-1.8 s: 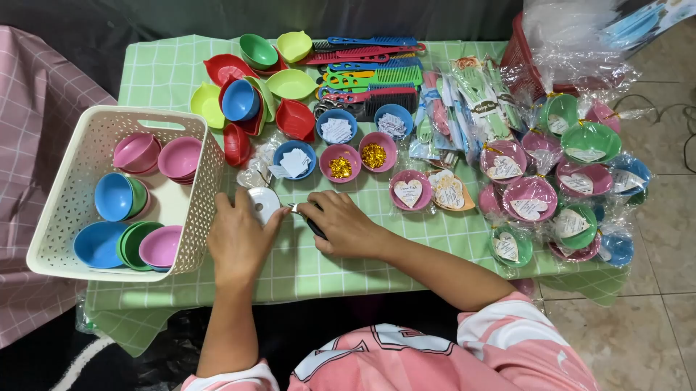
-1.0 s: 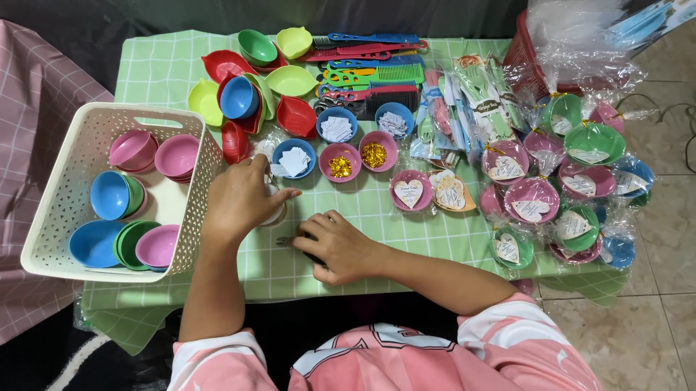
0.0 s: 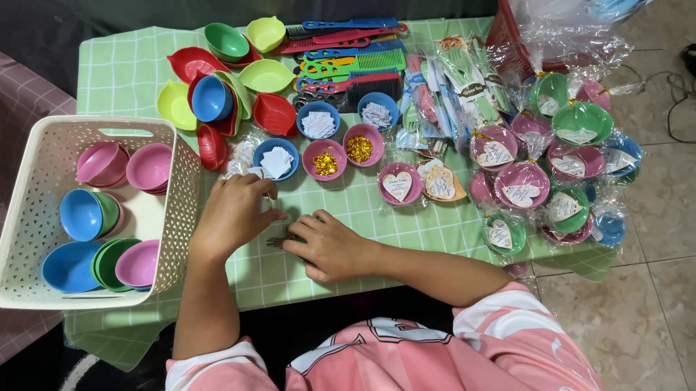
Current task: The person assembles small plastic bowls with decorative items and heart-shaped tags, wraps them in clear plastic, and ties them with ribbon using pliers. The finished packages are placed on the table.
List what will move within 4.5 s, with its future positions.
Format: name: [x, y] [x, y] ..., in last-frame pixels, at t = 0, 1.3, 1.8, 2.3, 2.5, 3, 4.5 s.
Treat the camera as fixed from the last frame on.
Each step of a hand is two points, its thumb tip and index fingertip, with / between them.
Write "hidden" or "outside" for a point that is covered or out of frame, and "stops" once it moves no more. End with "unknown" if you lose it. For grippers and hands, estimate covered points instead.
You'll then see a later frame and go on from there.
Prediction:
black-handled pliers: [290, 244] [305, 208] [305, 209] [302, 208] [302, 209] [303, 205] [306, 204]
left hand: [277, 215]/[271, 201] [267, 209]/[282, 182] [270, 211]/[287, 184] [273, 211]/[289, 192] stops
right hand: [308, 260]/[283, 246] [300, 216]/[290, 199] [298, 214]/[291, 204] [295, 213]/[301, 207] [296, 213]/[302, 206] [296, 212]/[300, 206] [299, 204]/[294, 206]

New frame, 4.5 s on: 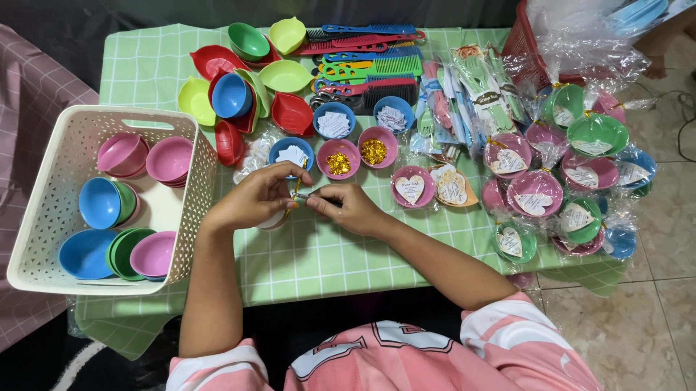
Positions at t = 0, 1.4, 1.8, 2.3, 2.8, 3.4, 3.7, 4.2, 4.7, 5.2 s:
white spool of gold ribbon: [270, 218] hidden hidden [238, 214] [223, 212] stops
black-handled pliers: [319, 201] [313, 212] [318, 214] [276, 220] stops
pink bowl with heart tag in clear wrap: [411, 187] [411, 187] [411, 187] [411, 187] [411, 187] [381, 180] [374, 196] [368, 193] [369, 202] [365, 199]
left hand: [296, 205]/[308, 185] [263, 202]/[272, 177] [252, 194]/[256, 167] [240, 185]/[245, 158] [249, 156]/[257, 150] [403, 186]/[382, 146] [387, 181]/[385, 167] [386, 176]/[385, 168] [392, 199]/[391, 188] [383, 183]/[388, 178]
right hand: [312, 201]/[306, 202] [309, 229]/[309, 205] [338, 247]/[316, 206] [298, 251]/[282, 230] [411, 137]/[410, 120] [395, 162]/[398, 160] [376, 167]/[377, 166] [398, 148]/[382, 143] [376, 168]/[373, 169] [392, 171]/[391, 148]

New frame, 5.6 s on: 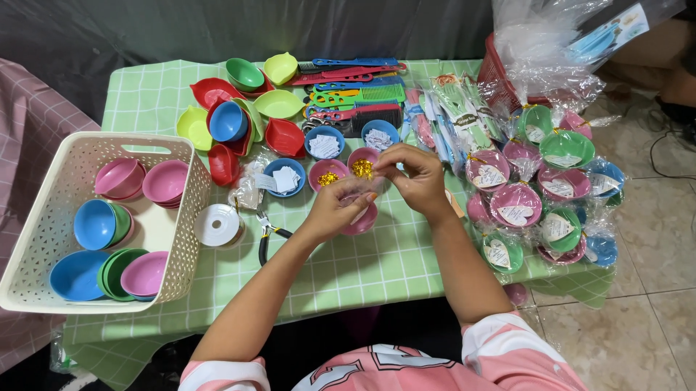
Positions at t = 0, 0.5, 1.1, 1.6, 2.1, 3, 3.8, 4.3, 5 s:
pink bowl with heart tag in clear wrap: [357, 214] [352, 207] [349, 201] [355, 206] [350, 197] [349, 201] [349, 207] [352, 197] [351, 196]
left hand: [375, 195]/[377, 189] [363, 184]/[371, 181] [354, 174]/[365, 171] [363, 179]/[371, 173] [350, 171]/[362, 164] [349, 173]/[351, 166] [346, 170]/[348, 164] [349, 175]/[348, 167] [347, 174]/[349, 171]
right hand: [370, 170]/[375, 168] [362, 170]/[358, 166] [387, 205]/[382, 204] [360, 176]/[363, 170] [358, 169]/[365, 138] [362, 168]/[344, 167] [349, 188]/[343, 188] [359, 170]/[344, 169] [354, 184]/[351, 179]

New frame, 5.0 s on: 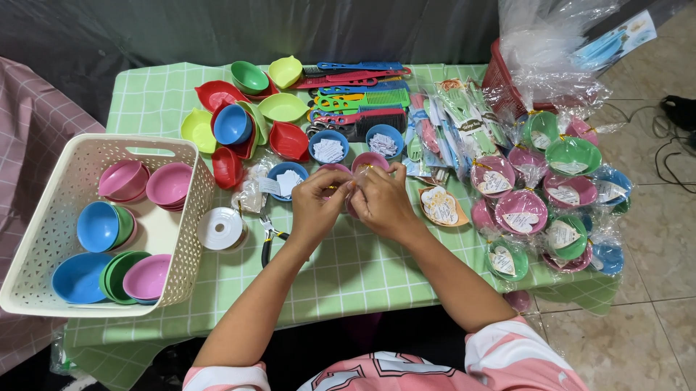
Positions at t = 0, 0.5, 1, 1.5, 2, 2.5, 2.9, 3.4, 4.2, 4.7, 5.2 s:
pink bowl with heart tag in clear wrap: [355, 202] [357, 200] [356, 204] [356, 204] [360, 202] [356, 203] [358, 205] [355, 211] [347, 215] [352, 210] [352, 211]
left hand: [351, 181]/[353, 178] [356, 185]/[356, 177] [363, 193]/[353, 165] [360, 185]/[350, 162] [359, 186]/[370, 170] [357, 186]/[362, 178] [352, 184]/[356, 177] [355, 187]/[356, 183] [355, 190]/[352, 189] [353, 181]/[365, 172] [358, 188]/[365, 186]
right hand: [358, 190]/[354, 185] [357, 202]/[357, 184] [351, 198]/[357, 193] [362, 183]/[347, 182] [362, 176]/[345, 152] [356, 182]/[340, 158] [364, 180]/[362, 173] [356, 190]/[356, 180] [352, 196]/[347, 180] [355, 183]/[357, 180] [352, 190]/[356, 185]

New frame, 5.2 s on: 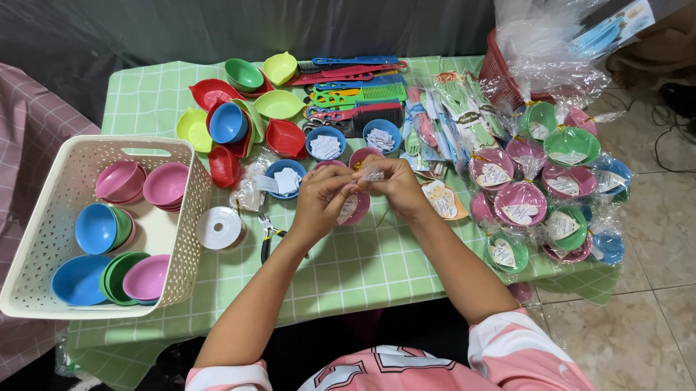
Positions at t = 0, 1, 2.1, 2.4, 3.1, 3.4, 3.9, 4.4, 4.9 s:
gold twist tie: [383, 217] [384, 216] [365, 177] [361, 180] [363, 180] [361, 174] [359, 172] [353, 184] [357, 179]
left hand: [356, 182]/[363, 180] [341, 172]/[346, 166] [355, 178]/[356, 170] [355, 179]/[354, 173] [348, 176]/[347, 167] [345, 174]/[344, 166] [342, 174]/[344, 171] [353, 185]/[335, 170] [349, 176]/[352, 173]
right hand: [350, 184]/[354, 179] [389, 207]/[387, 207] [370, 176]/[365, 169] [359, 176]/[359, 165] [362, 172]/[362, 156] [355, 175]/[361, 157] [353, 178]/[358, 153] [351, 195]/[348, 177] [353, 181]/[355, 173]

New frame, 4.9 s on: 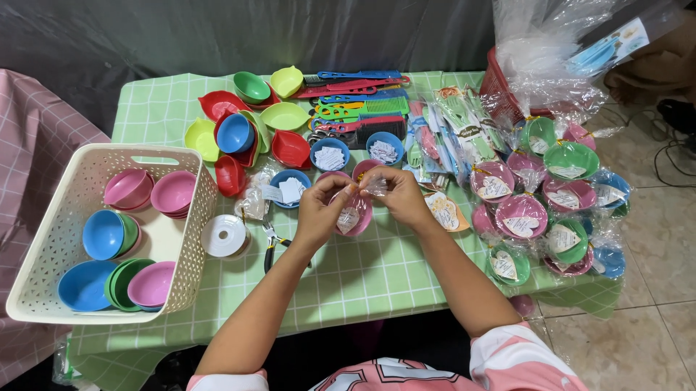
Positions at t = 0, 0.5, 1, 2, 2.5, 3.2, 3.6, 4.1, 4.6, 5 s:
pink bowl with heart tag in clear wrap: [350, 215] [350, 206] [353, 210] [363, 216] [367, 201] [361, 203] [357, 211] [366, 217] [364, 219] [370, 221]
gold twist tie: [360, 190] [356, 185] [355, 184] [358, 189] [363, 175] [360, 183] [354, 187] [358, 193] [358, 193] [364, 197]
left hand: [352, 188]/[355, 185] [349, 186]/[347, 183] [350, 188]/[340, 181] [356, 196]/[361, 200] [378, 205]/[375, 194] [352, 189]/[354, 181] [350, 185]/[351, 188] [349, 190]/[349, 194] stops
right hand: [356, 193]/[358, 184] [356, 187]/[361, 181] [357, 183]/[361, 177] [356, 191]/[362, 180] [367, 178]/[373, 167] [361, 181]/[366, 168] [355, 190]/[357, 181] [354, 191]/[355, 182] [357, 188]/[359, 185] [369, 186]/[357, 187]

